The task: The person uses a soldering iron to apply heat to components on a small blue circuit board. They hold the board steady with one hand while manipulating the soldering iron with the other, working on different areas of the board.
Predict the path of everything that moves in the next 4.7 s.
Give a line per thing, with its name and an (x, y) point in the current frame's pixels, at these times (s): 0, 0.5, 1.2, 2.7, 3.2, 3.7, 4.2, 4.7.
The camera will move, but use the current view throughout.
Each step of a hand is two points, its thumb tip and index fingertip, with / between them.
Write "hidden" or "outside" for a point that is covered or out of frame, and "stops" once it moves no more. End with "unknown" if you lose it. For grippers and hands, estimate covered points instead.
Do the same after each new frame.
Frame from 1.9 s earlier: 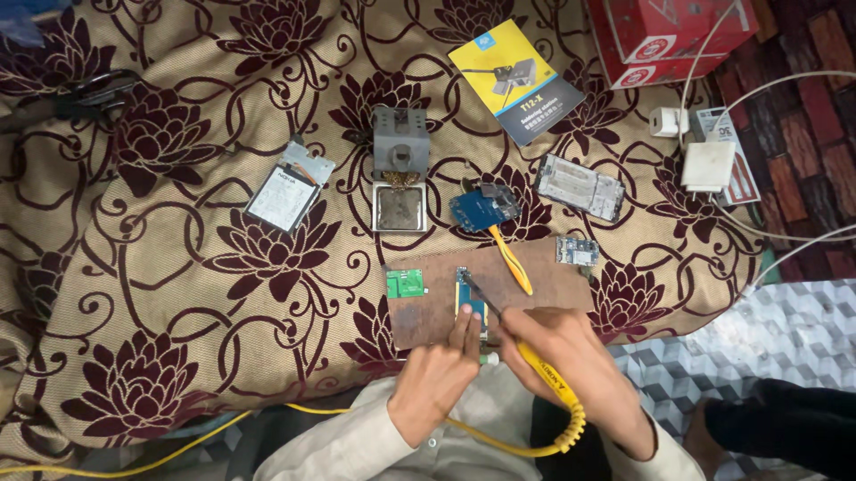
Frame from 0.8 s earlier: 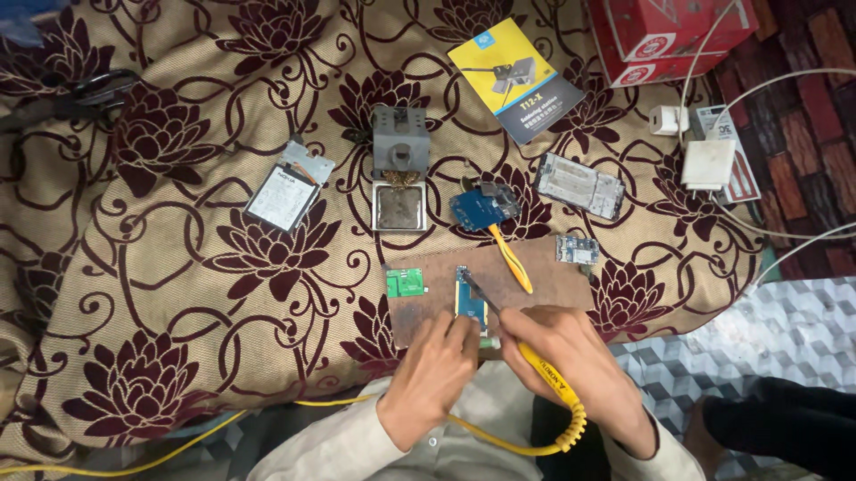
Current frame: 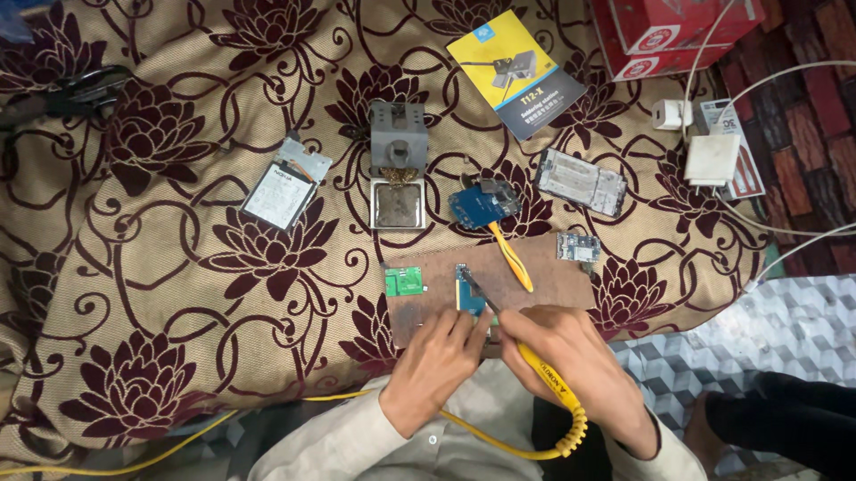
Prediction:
yellow soldering iron: (527, 353) (527, 354) (528, 361) (501, 372) (523, 358) (531, 332) (528, 338) (515, 367)
left hand: (463, 348)/(480, 308) (469, 358)/(474, 328) (478, 360)/(480, 325) (482, 374)/(479, 344) (475, 368)/(478, 324) (476, 363)/(477, 325) (476, 364)/(478, 324) (480, 372)/(482, 327)
right hand: (506, 347)/(518, 338) (506, 348)/(519, 339) (511, 355)/(516, 341) (498, 390)/(487, 373) (499, 345)/(511, 338) (512, 326)/(540, 327) (509, 333)/(530, 327) (501, 368)/(507, 351)

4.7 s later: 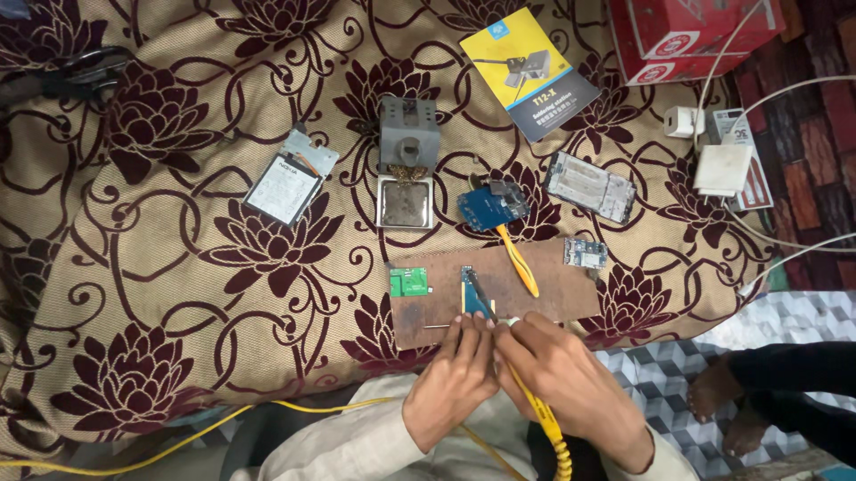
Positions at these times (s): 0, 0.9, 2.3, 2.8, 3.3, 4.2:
yellow soldering iron: (515, 370) (523, 345) (522, 353) (522, 372) (520, 366) (508, 374)
left hand: (478, 372)/(482, 328) (472, 365)/(478, 318) (484, 380)/(471, 350) (476, 366)/(471, 330) (486, 381)/(474, 354) (482, 375)/(473, 336)
right hand: (501, 371)/(508, 354) (511, 343)/(520, 334) (512, 371)/(521, 346) (517, 371)/(520, 355) (515, 364)/(520, 352) (504, 376)/(505, 353)

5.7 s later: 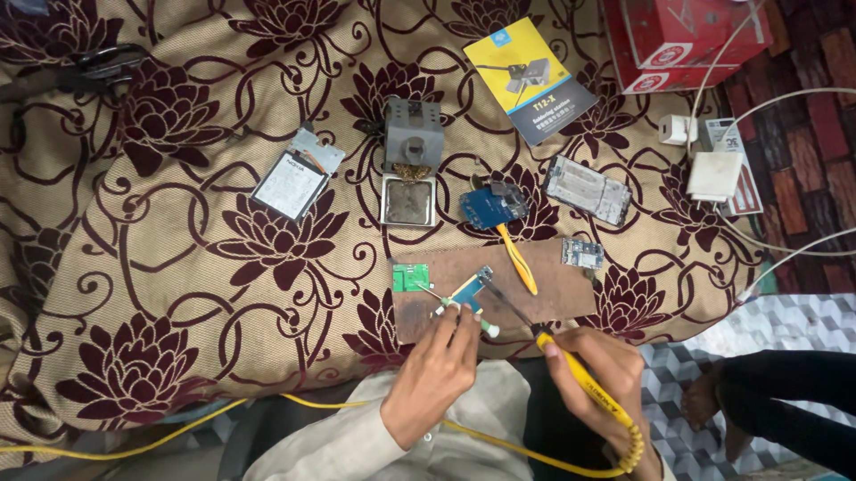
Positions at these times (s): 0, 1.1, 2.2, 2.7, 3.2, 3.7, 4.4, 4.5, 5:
yellow soldering iron: (552, 346) (580, 343) (571, 349) stops
small green and white screwdriver: (459, 309) (447, 298) (449, 290) (453, 278) (461, 285) (451, 296) (449, 302) (449, 303) (429, 299)
left hand: (456, 356)/(469, 311) (439, 355)/(453, 322) (422, 353)/(436, 317) (434, 333)/(446, 289) (437, 338)/(450, 294) (426, 334)/(437, 293) (424, 333)/(431, 300) (425, 330)/(431, 299) (408, 324)/(412, 303)
right hand: (551, 344)/(560, 347) (579, 339)/(583, 339) (571, 348)/(576, 349) stops

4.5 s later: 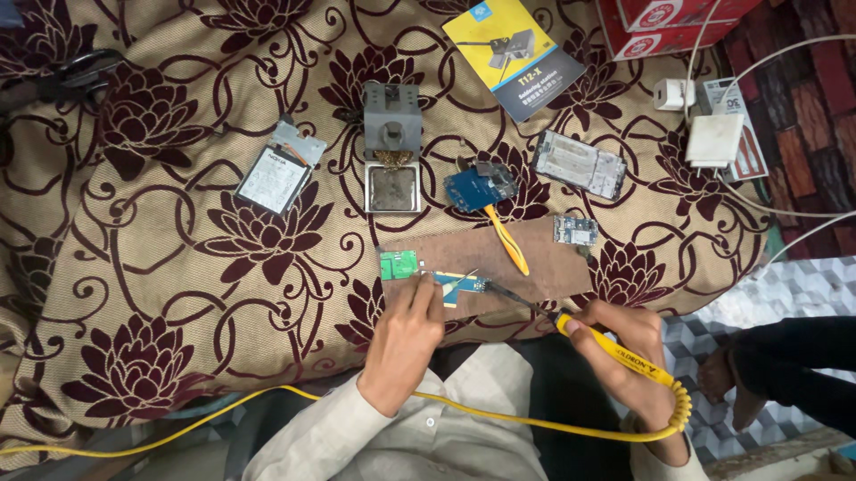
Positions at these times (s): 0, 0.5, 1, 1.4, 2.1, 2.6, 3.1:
yellow soldering iron: (575, 329) (574, 329) (574, 330) (572, 333) (580, 319) (579, 313) (595, 290)
small green and white screwdriver: (447, 289) (427, 286) (426, 276) (427, 276) (427, 276) (427, 276) (439, 265)
left hand: (425, 317)/(429, 286) (407, 312)/(411, 291) (412, 315)/(423, 274) (415, 313)/(424, 271) (414, 314)/(425, 272) (411, 319)/(426, 276) (424, 299)/(442, 259)
right hand: (571, 328)/(582, 332) (572, 329)/(580, 332) (571, 328)/(579, 333) (571, 335)/(585, 338) (580, 322)/(591, 330) (577, 311)/(588, 321) (596, 290)/(600, 300)

